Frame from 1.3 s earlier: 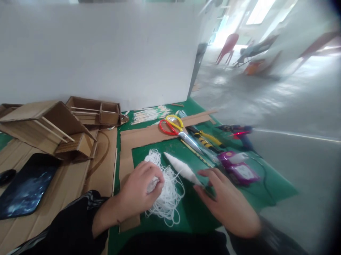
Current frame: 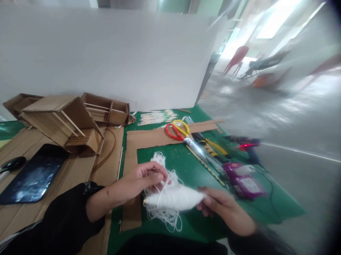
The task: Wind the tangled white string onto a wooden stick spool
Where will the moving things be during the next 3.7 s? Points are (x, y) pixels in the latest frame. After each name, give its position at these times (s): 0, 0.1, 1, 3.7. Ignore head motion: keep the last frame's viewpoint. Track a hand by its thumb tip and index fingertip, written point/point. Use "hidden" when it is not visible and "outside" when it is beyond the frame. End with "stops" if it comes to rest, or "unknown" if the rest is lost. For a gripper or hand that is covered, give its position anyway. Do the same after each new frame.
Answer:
tangled pile of white string: (163, 186) (162, 204) (165, 201) (165, 201)
wooden stick spool wound with white string: (176, 198) (171, 190) (158, 166) (154, 164)
left hand: (166, 176)/(166, 179) (167, 187)/(172, 177) (168, 203)/(180, 190) (146, 161)/(170, 158)
right hand: (200, 195)/(198, 207) (196, 195)/(194, 208) (181, 186)/(178, 201) (184, 225)/(176, 236)

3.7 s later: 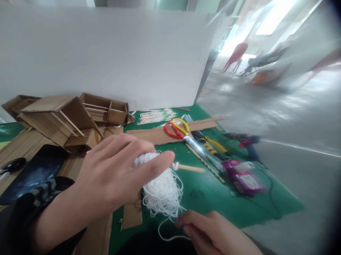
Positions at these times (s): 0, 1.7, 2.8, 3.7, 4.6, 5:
wooden stick spool wound with white string: (153, 162) (176, 153) (208, 198) (137, 199) (140, 183) (163, 169)
left hand: (145, 159)/(168, 155) (230, 180)/(243, 179) (162, 222)/(172, 221) (170, 204)/(169, 192) (173, 186)/(161, 186) (173, 192)/(174, 152)

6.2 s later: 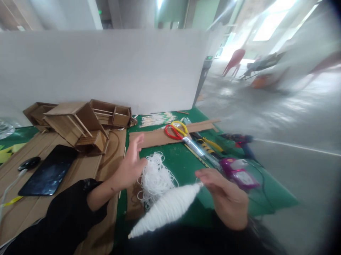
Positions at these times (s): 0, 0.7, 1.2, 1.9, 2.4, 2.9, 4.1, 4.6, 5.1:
tangled pile of white string: (157, 180) (157, 180) (157, 180) (157, 180) (157, 180) (157, 180) (171, 176) (169, 177) (164, 179)
wooden stick spool wound with white string: (169, 208) (163, 159) (168, 159) (166, 158) (166, 157) (161, 156) (168, 157) (169, 159) (165, 160)
left hand: (148, 158)/(148, 139) (169, 175)/(168, 179) (166, 168)/(169, 160) (162, 164)/(166, 162) (161, 160)/(163, 159) (157, 157)/(158, 160) (163, 182)/(163, 164) (159, 180)/(159, 182) (159, 181)/(162, 182)
right hand: (206, 181)/(200, 181) (199, 172)/(194, 171) (208, 175)/(199, 182) (199, 175)/(197, 171) (201, 171)/(196, 177) (193, 172)/(189, 177) (193, 170)/(190, 172) (191, 173)/(190, 174) (174, 184)/(167, 181)

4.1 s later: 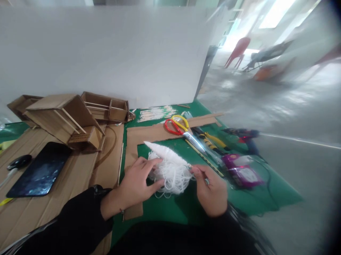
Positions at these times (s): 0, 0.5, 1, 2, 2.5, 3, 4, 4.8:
tangled pile of white string: (172, 176) (169, 176) (163, 178) (168, 178) (167, 179) (165, 178) (165, 180) (163, 183)
left hand: (163, 181)/(162, 162) (159, 178)/(159, 180) (159, 179)/(162, 180) (160, 184)/(166, 173) (159, 183)/(159, 181) (154, 178)/(159, 181) (158, 179)/(162, 183) (158, 173)/(160, 171)
right hand: (195, 168)/(191, 169) (193, 171)/(191, 171) (174, 182)/(167, 179) (181, 182)/(175, 180) (180, 185)/(177, 189) (173, 181)/(171, 181) (170, 183)/(169, 183) (174, 179)/(172, 181)

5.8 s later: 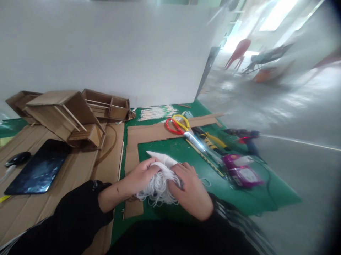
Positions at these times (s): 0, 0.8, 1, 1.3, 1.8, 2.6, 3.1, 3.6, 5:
tangled pile of white string: (160, 184) (163, 189) (164, 188) (164, 189) (163, 192) (161, 193) (161, 195) (162, 195) (160, 198)
left hand: (162, 167)/(164, 170) (167, 176)/(163, 174) (162, 175)/(158, 174) (165, 172)/(160, 171) (166, 178)/(162, 173) (164, 172)/(160, 173) (165, 178)/(162, 173) (158, 176)/(158, 175) (153, 178)/(158, 176)
right hand: (171, 179)/(170, 181) (177, 174)/(173, 179) (178, 173)/(177, 180) (176, 176)/(173, 177) (173, 175)/(171, 180) (169, 176)/(169, 181) (168, 176)/(168, 180) (169, 176)/(170, 181) (163, 180)/(160, 178)

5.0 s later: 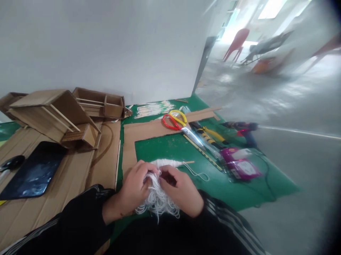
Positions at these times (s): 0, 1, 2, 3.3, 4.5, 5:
left hand: (150, 176)/(155, 174) (153, 176)/(156, 171) (154, 174)/(158, 171) (160, 176)/(160, 170) stops
right hand: (160, 178)/(157, 175) (166, 171)/(165, 179) (164, 173)/(162, 176) (164, 178)/(163, 180) (167, 173)/(165, 180) (166, 178)/(166, 179)

